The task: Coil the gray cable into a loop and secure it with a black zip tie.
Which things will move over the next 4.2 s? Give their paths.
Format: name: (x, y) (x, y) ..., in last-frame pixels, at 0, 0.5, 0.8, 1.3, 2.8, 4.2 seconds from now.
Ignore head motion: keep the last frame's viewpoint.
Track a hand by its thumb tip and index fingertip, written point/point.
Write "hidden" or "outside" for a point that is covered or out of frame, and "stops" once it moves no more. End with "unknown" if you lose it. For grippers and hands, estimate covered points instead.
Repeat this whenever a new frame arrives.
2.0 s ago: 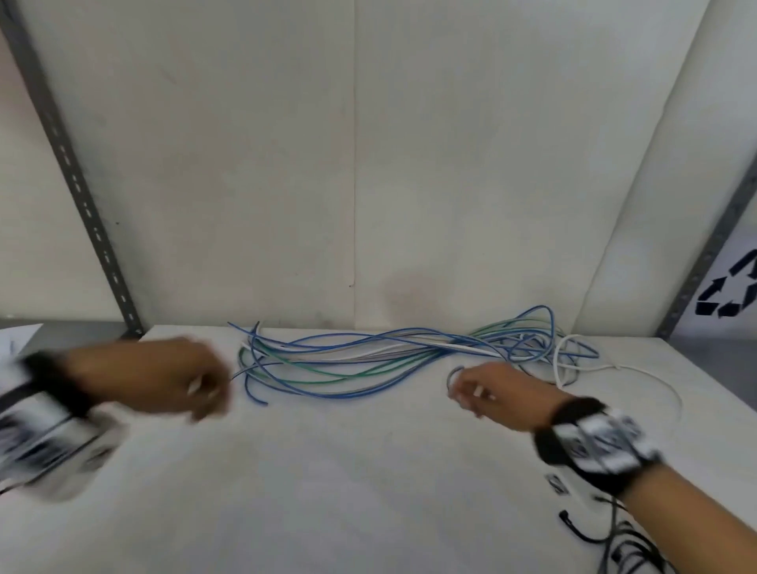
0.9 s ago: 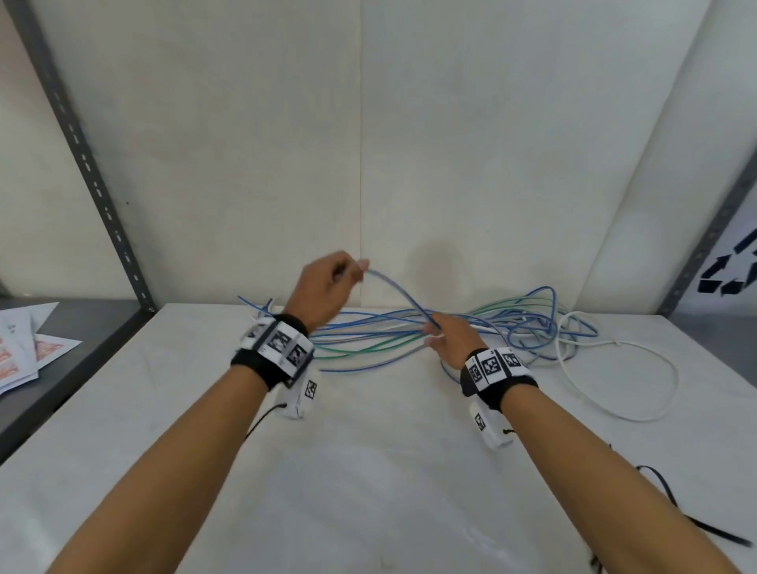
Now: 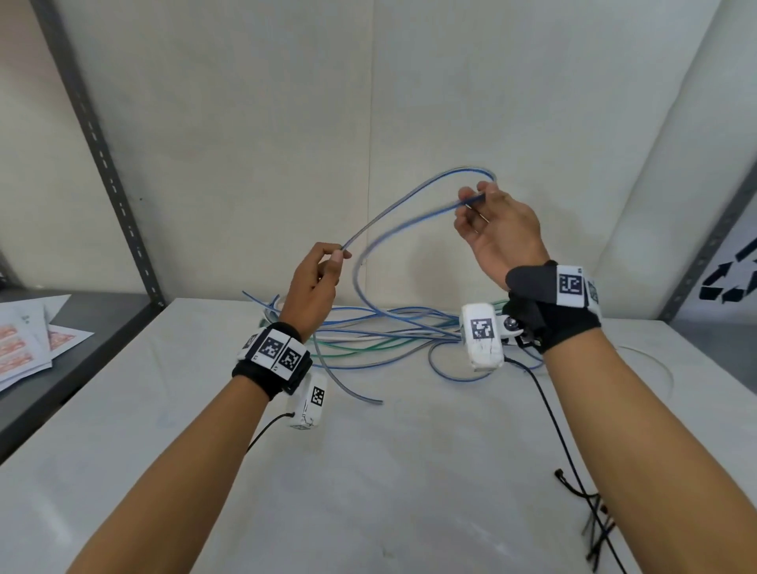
gray cable with blue stripe: (432, 195) (385, 234) (370, 245) (395, 297) (400, 331) (395, 332)
left hand: (333, 251)/(343, 258) (275, 249)/(290, 251) (277, 270)/(290, 266) (370, 309)/(363, 288) (396, 331)/(400, 322) (386, 328)/(390, 320)
right hand: (488, 186)/(480, 189) (446, 287)/(451, 303) (435, 298)/(431, 303) (438, 298)/(443, 286) (414, 316)/(410, 307) (408, 329)/(408, 324)

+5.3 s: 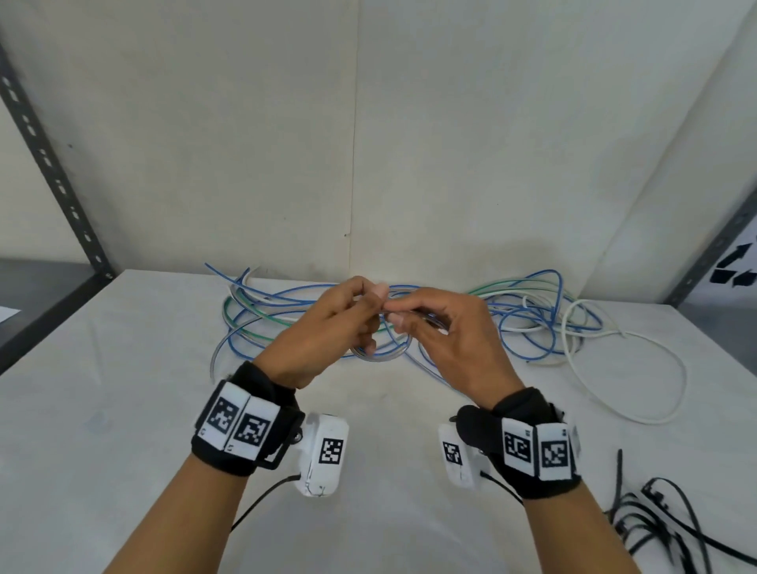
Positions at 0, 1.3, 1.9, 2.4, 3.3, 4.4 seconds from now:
gray cable with blue stripe: (388, 330) (394, 323) (359, 277) (356, 280) (383, 328) (378, 317)
left hand: (377, 282)/(384, 309) (385, 272)/(371, 317) (314, 234)/(320, 277) (314, 236)/(318, 278) (373, 283)/(358, 319) (360, 272)/(371, 316)
right hand: (396, 315)/(387, 303) (408, 305)/(407, 307) (378, 301)/(400, 302) (403, 285)/(400, 270) (401, 309)/(399, 309) (402, 303)/(409, 301)

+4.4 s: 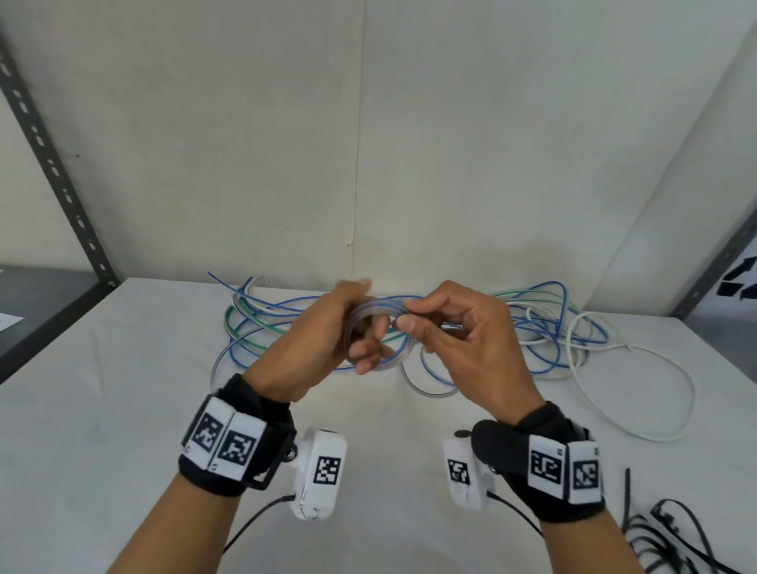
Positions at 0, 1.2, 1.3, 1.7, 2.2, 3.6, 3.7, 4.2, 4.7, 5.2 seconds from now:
gray cable with blue stripe: (381, 331) (366, 286) (374, 288) (371, 336) (336, 283) (371, 341) (360, 326) (358, 296) (377, 317) (368, 333)
left hand: (363, 285)/(373, 331) (330, 259)/(334, 293) (333, 267)/(351, 290) (370, 290)/(344, 324) (299, 240)/(288, 278) (368, 291)/(351, 325) (346, 272)/(332, 307) (326, 252)/(323, 289) (353, 267)/(360, 321) (367, 286)/(341, 314)
right hand: (404, 317)/(412, 315) (392, 310)/(407, 317) (404, 303)/(420, 306) (406, 325)/(409, 322) (382, 321)/(390, 327) (402, 327)/(406, 322) (423, 307)/(428, 303) (390, 311)/(409, 314) (406, 319)/(426, 314) (416, 329)/(411, 319)

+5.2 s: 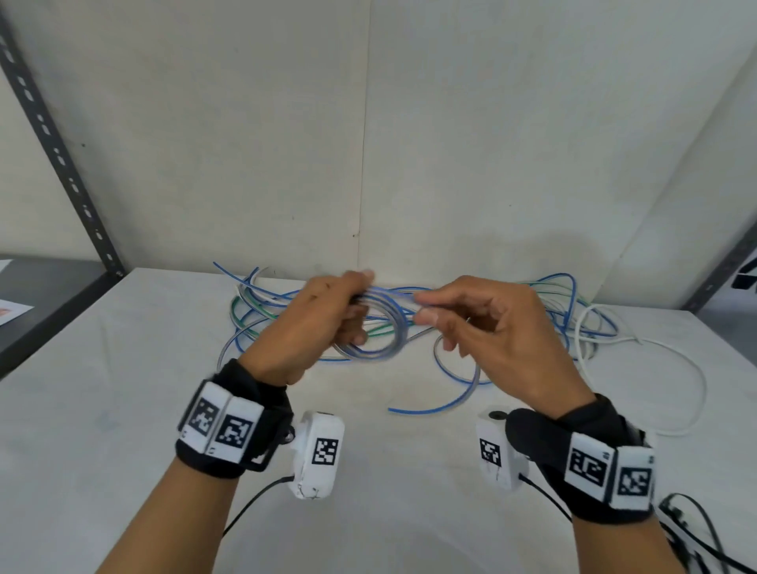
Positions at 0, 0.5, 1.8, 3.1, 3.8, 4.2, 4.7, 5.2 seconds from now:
gray cable with blue stripe: (374, 323) (345, 280) (400, 339) (374, 278) (388, 345) (362, 293) (393, 295) (380, 347)
left hand: (373, 275)/(346, 303) (317, 241)/(303, 276) (388, 283)/(379, 338) (333, 249)/(339, 292) (388, 287)/(366, 332) (331, 242)/(323, 285) (370, 268)/(385, 289) (387, 275)/(378, 342)
right hand: (423, 319)/(418, 309) (388, 312)/(399, 310) (416, 320)/(429, 318) (401, 296)/(422, 293) (408, 327)/(406, 317) (405, 303)/(409, 292) (420, 296)/(441, 281) (397, 339)/(403, 321)

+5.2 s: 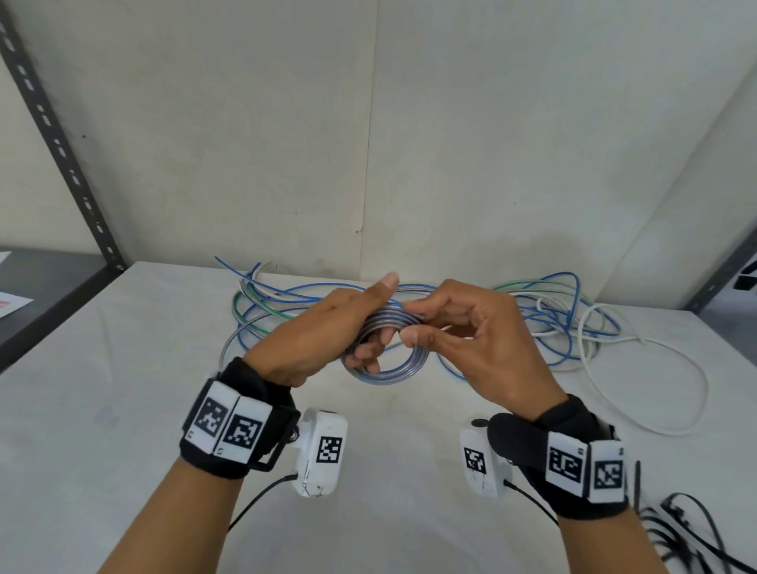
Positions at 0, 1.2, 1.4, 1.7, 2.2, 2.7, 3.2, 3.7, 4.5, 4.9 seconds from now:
gray cable with blue stripe: (387, 344) (473, 422) (463, 405) (395, 332) (378, 315) (371, 306) (386, 303) (391, 303) (395, 311) (395, 316)
black zip tie: hidden (588, 497) (557, 430) (452, 323) (432, 299) (398, 311) (401, 308) (416, 313) (411, 330) (409, 332)
left hand: (394, 272)/(385, 339) (494, 366)/(467, 407) (481, 351)/(457, 390) (391, 277)/(382, 317) (373, 259)/(371, 306) (371, 254)/(370, 291) (382, 253)/(393, 279) (382, 252)/(398, 275) (400, 264)/(413, 281) (408, 275)/(421, 291)
right hand: (404, 336)/(410, 318) (606, 534)/(611, 514) (567, 450)/(576, 445) (448, 313)/(455, 331) (399, 310)/(400, 308) (412, 308)/(423, 310) (429, 306)/(421, 290) (444, 271)/(423, 272) (427, 285)/(437, 283) (431, 281)/(428, 279)

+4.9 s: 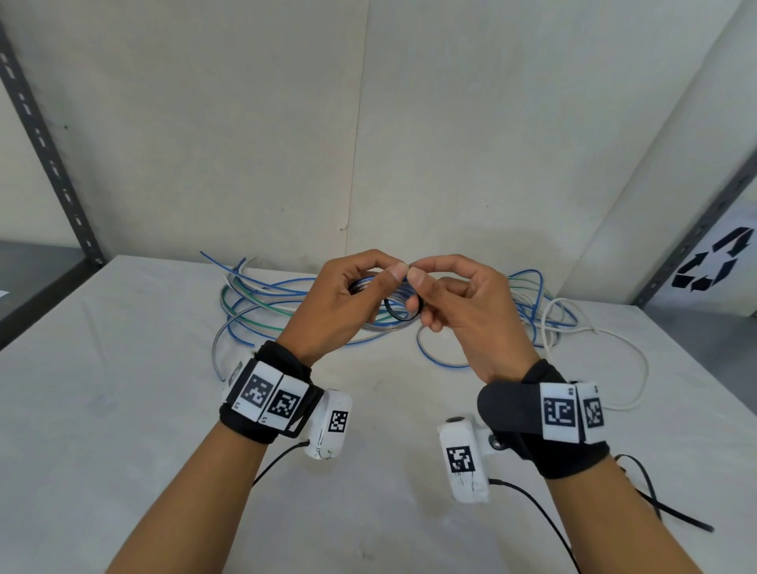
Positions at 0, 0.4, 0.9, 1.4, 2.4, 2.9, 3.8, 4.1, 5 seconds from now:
gray cable with blue stripe: (387, 302) (392, 322) (398, 338) (396, 320) (408, 329) (420, 332) (382, 303) (381, 304) (396, 274)
black zip tie: (403, 311) (405, 321) (419, 323) (419, 299) (427, 296) (440, 284) (380, 273) (386, 265) (406, 238)
left hand: (399, 265)/(409, 280) (408, 285)/(411, 307) (414, 302)/(416, 326) (406, 286)/(421, 294) (429, 286)/(428, 309) (435, 286)/(443, 313) (381, 243)/(400, 270) (379, 242)/(401, 271) (371, 263)/(376, 254)
right hand: (418, 271)/(415, 270) (416, 285)/(407, 284) (433, 275)/(425, 289) (435, 265)/(433, 260) (436, 266)/(430, 291) (450, 254)/(439, 282) (396, 289)/(387, 297) (402, 287)/(394, 294) (415, 288)/(418, 278)

